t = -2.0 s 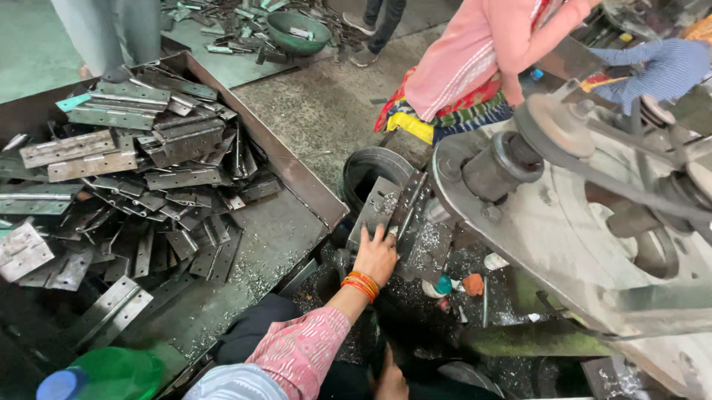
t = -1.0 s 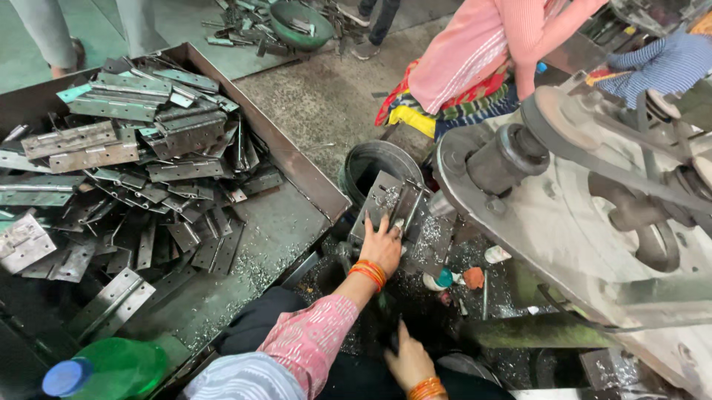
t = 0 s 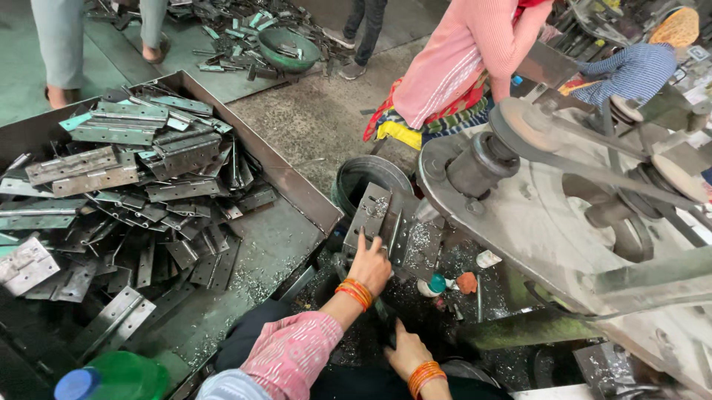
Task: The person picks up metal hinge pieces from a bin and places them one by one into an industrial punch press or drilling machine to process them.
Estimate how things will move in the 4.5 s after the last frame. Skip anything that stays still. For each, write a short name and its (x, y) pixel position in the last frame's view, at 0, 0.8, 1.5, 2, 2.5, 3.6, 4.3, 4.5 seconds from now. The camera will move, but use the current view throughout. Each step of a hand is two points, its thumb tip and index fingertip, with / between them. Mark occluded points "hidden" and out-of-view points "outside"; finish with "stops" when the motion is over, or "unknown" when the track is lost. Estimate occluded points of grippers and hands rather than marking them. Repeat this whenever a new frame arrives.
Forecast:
dark steel hinge: (388, 236) (380, 240) (389, 245) (394, 230) (394, 229) (394, 219) (396, 213) (396, 210)
metal machine lever with black grip: (382, 311) (384, 306) (384, 306) (383, 317) (376, 328) (381, 314) (381, 325) (384, 310)
left hand: (385, 272)/(379, 269) (376, 243)/(373, 233) (384, 267)/(381, 244) (382, 259)/(381, 256) (380, 264)/(380, 257) (382, 251)/(382, 244) (389, 252)/(388, 240) (389, 245)/(389, 229)
right hand: (386, 349)/(400, 317) (398, 312)/(417, 290) (393, 289)/(397, 265) (385, 358)/(402, 321) (375, 366)/(392, 333) (380, 357)/(398, 320) (378, 360)/(396, 326) (389, 348)/(404, 316)

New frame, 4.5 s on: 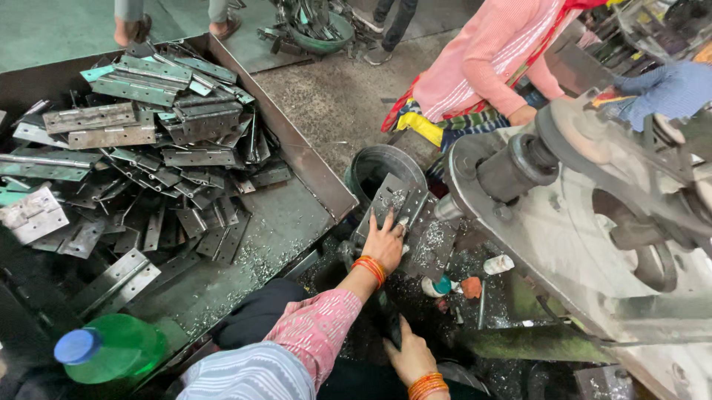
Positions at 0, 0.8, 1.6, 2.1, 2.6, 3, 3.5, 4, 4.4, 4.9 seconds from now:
dark steel hinge: (225, 239) (225, 239) (247, 242) (265, 225) (413, 214) (410, 216) (409, 208) (415, 201) (414, 216) (413, 211)
metal machine lever with black grip: (385, 308) (376, 298) (374, 294) (373, 297) (383, 306) (382, 311) (369, 323) (374, 325) (385, 308) (375, 321)
left hand: (400, 244)/(401, 228) (328, 228)/(321, 216) (238, 261)/(237, 242) (255, 228)/(243, 207) (385, 253)/(388, 236) (379, 268)/(386, 254) (383, 263)/(384, 255) (392, 247)/(391, 242) (394, 245)/(393, 240) (401, 245)/(400, 234)
right hand: (385, 347)/(404, 317) (381, 340)/(400, 311) (381, 337)/(399, 308) (374, 339)/(396, 310) (377, 343)/(397, 311) (377, 346)/(399, 313) (360, 360)/(382, 332) (365, 360)/(388, 328) (380, 347)/(400, 315) (365, 360)/(389, 330)

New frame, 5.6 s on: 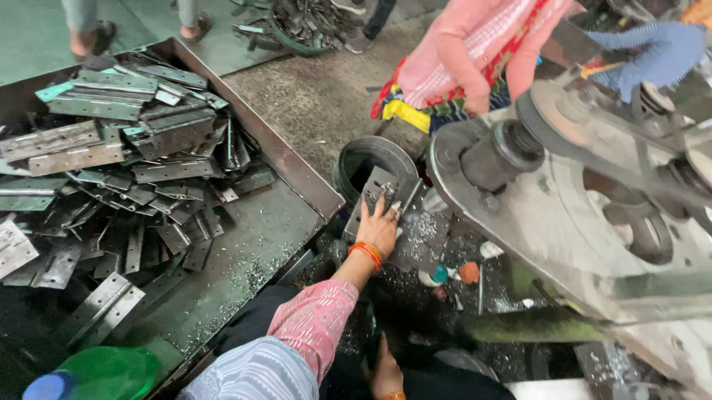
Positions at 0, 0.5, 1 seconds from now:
metal machine lever with black grip: (369, 324) (383, 294) (383, 297)
left hand: (394, 230)/(392, 219) (381, 260)/(379, 252) (386, 259)/(389, 246)
right hand: (363, 362)/(386, 330) (382, 330)/(400, 298) (384, 326)/(402, 299)

